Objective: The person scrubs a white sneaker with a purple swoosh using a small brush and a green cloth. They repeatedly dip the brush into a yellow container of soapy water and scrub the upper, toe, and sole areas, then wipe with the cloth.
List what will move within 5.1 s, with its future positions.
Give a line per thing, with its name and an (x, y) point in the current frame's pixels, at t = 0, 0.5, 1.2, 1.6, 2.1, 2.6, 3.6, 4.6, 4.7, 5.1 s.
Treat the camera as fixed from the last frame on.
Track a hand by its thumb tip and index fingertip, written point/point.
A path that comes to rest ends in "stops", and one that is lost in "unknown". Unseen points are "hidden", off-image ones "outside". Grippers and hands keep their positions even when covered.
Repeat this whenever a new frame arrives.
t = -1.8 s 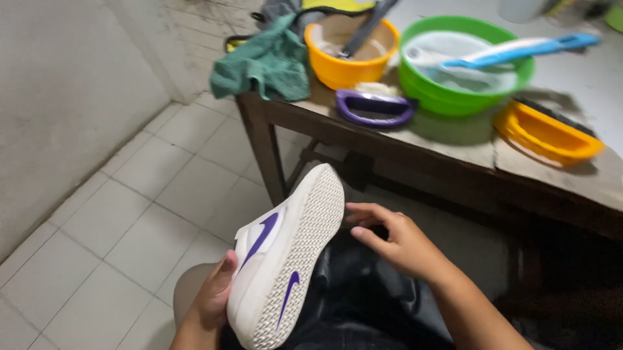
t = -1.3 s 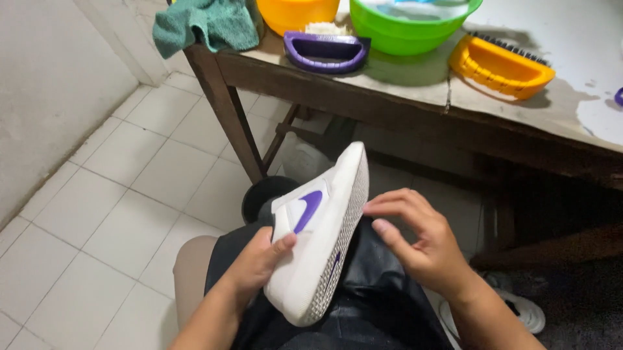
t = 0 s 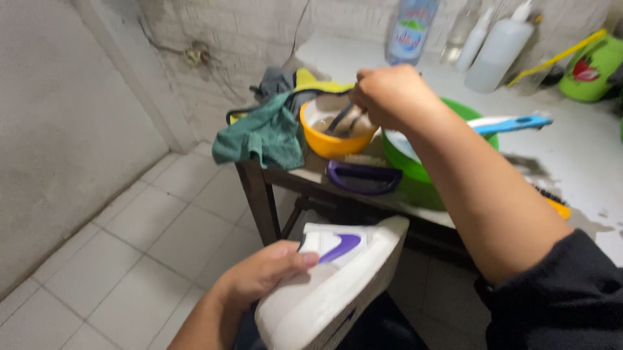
white sneaker with purple swoosh: (329, 279) (322, 268) (339, 332) outside outside outside outside stops
small black brush: (362, 114) (369, 113) (423, 148) outside outside outside outside outside outside outside
left hand: (317, 258)/(324, 275) (299, 256)/(314, 275) (333, 324)/(338, 332) outside outside outside outside outside outside outside
right hand: (372, 103)/(368, 110) (381, 105)/(375, 108) (427, 162)/(414, 144) outside outside outside outside outside outside outside

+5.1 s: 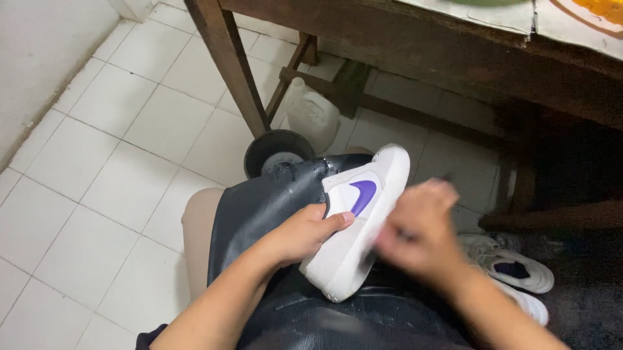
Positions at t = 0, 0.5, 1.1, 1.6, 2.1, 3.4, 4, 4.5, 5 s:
small black brush: (402, 232) (420, 203) (401, 222) (409, 204) (397, 229) (406, 234) (394, 244) (431, 193) (415, 207)
right hand: (372, 229)/(394, 243) (395, 197)/(408, 202) (373, 215)/(392, 225) (383, 201)/(398, 207) (369, 229)/(387, 238) (378, 229)/(389, 234) (360, 238)/(376, 252) (412, 178)/(427, 200) (388, 193)/(406, 211)

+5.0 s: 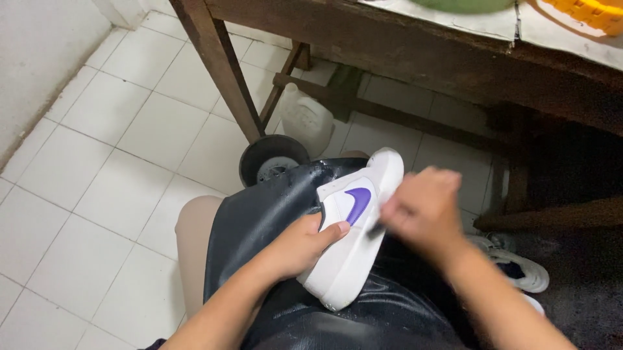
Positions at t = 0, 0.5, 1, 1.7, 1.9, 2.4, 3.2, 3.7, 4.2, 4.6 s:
white sneaker with purple swoosh: (350, 227) (351, 224) (350, 226) (348, 225) (348, 226) (348, 226) (334, 247) (336, 244) (332, 246) (307, 200)
small black brush: (409, 211) (382, 255) (408, 225) (378, 253) (404, 224) (424, 202) (444, 190) (404, 229) (420, 214) (428, 143)
left hand: (352, 223)/(346, 231) (348, 225)/(342, 231) (347, 223)/(344, 228) (350, 222)/(344, 229) (349, 224)/(347, 231) (349, 221)/(345, 230) (330, 249)/(324, 260) (341, 234)/(336, 252) (326, 230)/(330, 247) (289, 194)/(306, 204)
right hand: (382, 198)/(400, 215) (352, 246)/(372, 258) (384, 212)/(398, 230) (354, 239)/(376, 256) (372, 212)/(389, 228) (399, 190)/(414, 206) (423, 174)/(438, 192) (377, 215)/(394, 234) (397, 204)/(409, 218) (397, 151)/(413, 137)

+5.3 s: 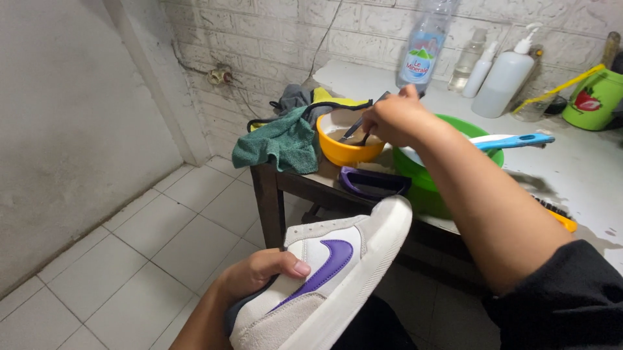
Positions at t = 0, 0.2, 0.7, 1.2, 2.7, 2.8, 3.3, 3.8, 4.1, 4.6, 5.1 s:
white sneaker with purple swoosh: (316, 277) (317, 281) (334, 349) outside outside outside outside outside outside stops
small black brush: (376, 126) (387, 121) (430, 211) outside outside (454, 346) (457, 349) outside outside outside (458, 342)
left hand: (303, 267)/(318, 278) (304, 274)/(322, 286) (310, 349)/(323, 342) outside outside outside outside outside stops
right hand: (371, 126)/(368, 137) (382, 115)/(378, 129) (418, 221)/(405, 209) outside (431, 345)/outside (433, 331)/(446, 347) (441, 335)/outside outside outside outside (438, 326)/(451, 347)

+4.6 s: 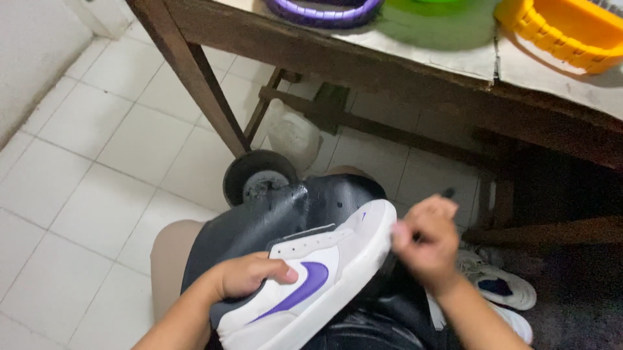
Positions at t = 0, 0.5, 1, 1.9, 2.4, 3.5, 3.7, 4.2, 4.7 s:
small black brush: (416, 234) (428, 213) (424, 219) (429, 203) (428, 204) (402, 257) (413, 242) (432, 224) (405, 252)
right hand: (398, 227)/(406, 244) (407, 199)/(420, 219) (404, 207)/(415, 219) (410, 190)/(419, 204) (406, 194)/(417, 206) (373, 245)/(388, 259) (388, 232)/(404, 248) (401, 218)/(416, 229) (381, 239)/(393, 256)

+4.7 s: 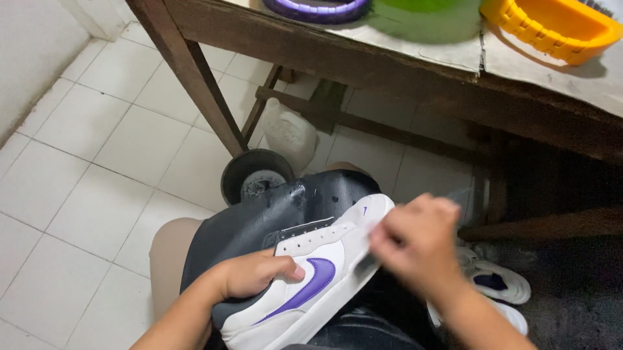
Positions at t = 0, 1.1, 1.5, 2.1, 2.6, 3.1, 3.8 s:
small black brush: (401, 240) (437, 191) (430, 205) (422, 226) (421, 222) (383, 253) (433, 201)
right hand: (378, 229)/(389, 245) (423, 177)/(432, 191) (409, 187)/(423, 212) (403, 208)/(415, 232) (390, 208)/(407, 231) (353, 240)/(376, 259) (415, 188)/(426, 206)

